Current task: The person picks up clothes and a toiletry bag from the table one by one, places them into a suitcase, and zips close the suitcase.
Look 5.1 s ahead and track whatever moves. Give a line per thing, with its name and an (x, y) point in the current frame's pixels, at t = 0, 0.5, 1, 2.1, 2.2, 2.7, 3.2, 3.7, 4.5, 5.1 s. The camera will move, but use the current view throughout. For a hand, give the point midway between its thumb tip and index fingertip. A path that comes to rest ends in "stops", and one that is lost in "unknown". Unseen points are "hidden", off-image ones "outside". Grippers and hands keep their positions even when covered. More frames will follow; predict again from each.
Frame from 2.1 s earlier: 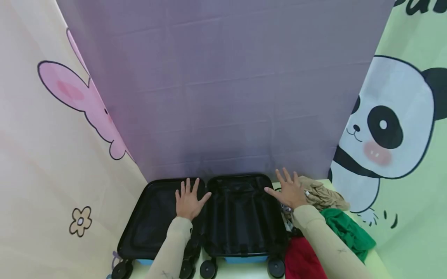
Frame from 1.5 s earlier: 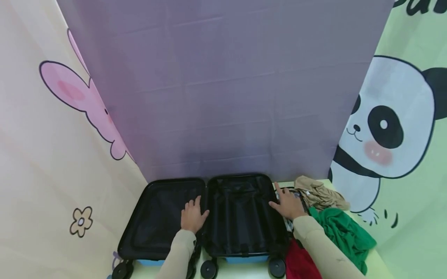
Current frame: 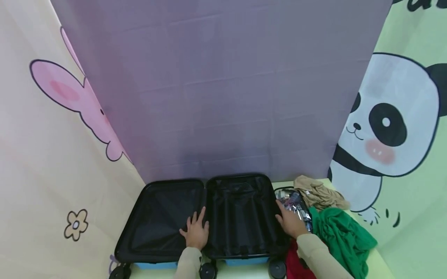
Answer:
green garment: (344, 236) (344, 236) (344, 236) (344, 236) (340, 232) (339, 233) (339, 235) (337, 235) (334, 229) (332, 224)
right hand: (277, 208) (291, 211) (310, 213) (331, 233) (332, 233) (338, 238) (340, 240) (340, 240) (346, 224) (343, 213)

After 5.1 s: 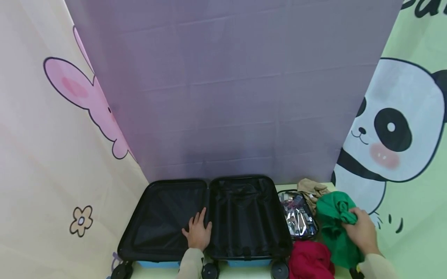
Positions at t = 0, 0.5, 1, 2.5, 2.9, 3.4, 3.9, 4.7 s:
green garment: (338, 226) (335, 220) (330, 216) (314, 204) (309, 202) (301, 199) (293, 196) (278, 193)
right hand: (347, 217) (344, 210) (341, 206) (325, 194) (321, 193) (313, 189) (304, 186) (290, 184)

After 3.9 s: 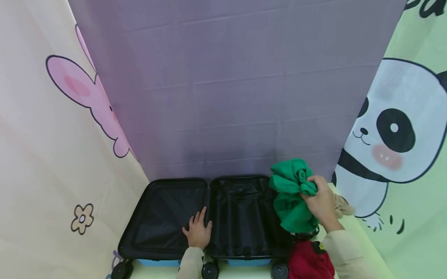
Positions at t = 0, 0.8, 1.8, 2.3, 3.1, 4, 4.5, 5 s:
green garment: (293, 195) (279, 192) (268, 198) (266, 202) (265, 206) (265, 213) (264, 216) (262, 218)
right hand: (305, 186) (291, 184) (278, 191) (276, 194) (275, 199) (273, 206) (272, 209) (269, 211)

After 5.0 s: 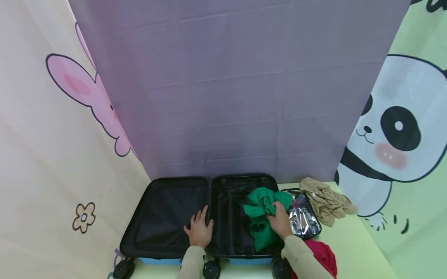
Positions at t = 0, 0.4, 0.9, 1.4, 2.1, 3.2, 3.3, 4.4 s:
right hand: (270, 210) (271, 211) (272, 212) (272, 212) (272, 214) (270, 211) (271, 211) (306, 217)

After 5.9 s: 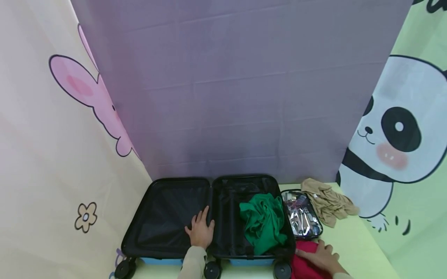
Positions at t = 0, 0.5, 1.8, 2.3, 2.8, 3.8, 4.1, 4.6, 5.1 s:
red garment: (308, 263) (305, 260) (303, 260) (304, 259) (306, 259) (306, 255) (309, 254) (312, 250) (314, 246)
right hand: (310, 248) (307, 254) (305, 257) (305, 254) (307, 248) (309, 238) (311, 236) (314, 229) (319, 223)

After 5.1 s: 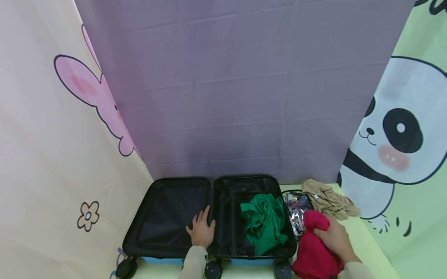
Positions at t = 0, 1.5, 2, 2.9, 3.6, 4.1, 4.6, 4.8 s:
red garment: (315, 245) (312, 228) (308, 222) (295, 215) (282, 213) (270, 213) (262, 211) (259, 211)
right hand: (319, 223) (313, 204) (312, 201) (302, 193) (289, 191) (277, 191) (270, 191) (268, 192)

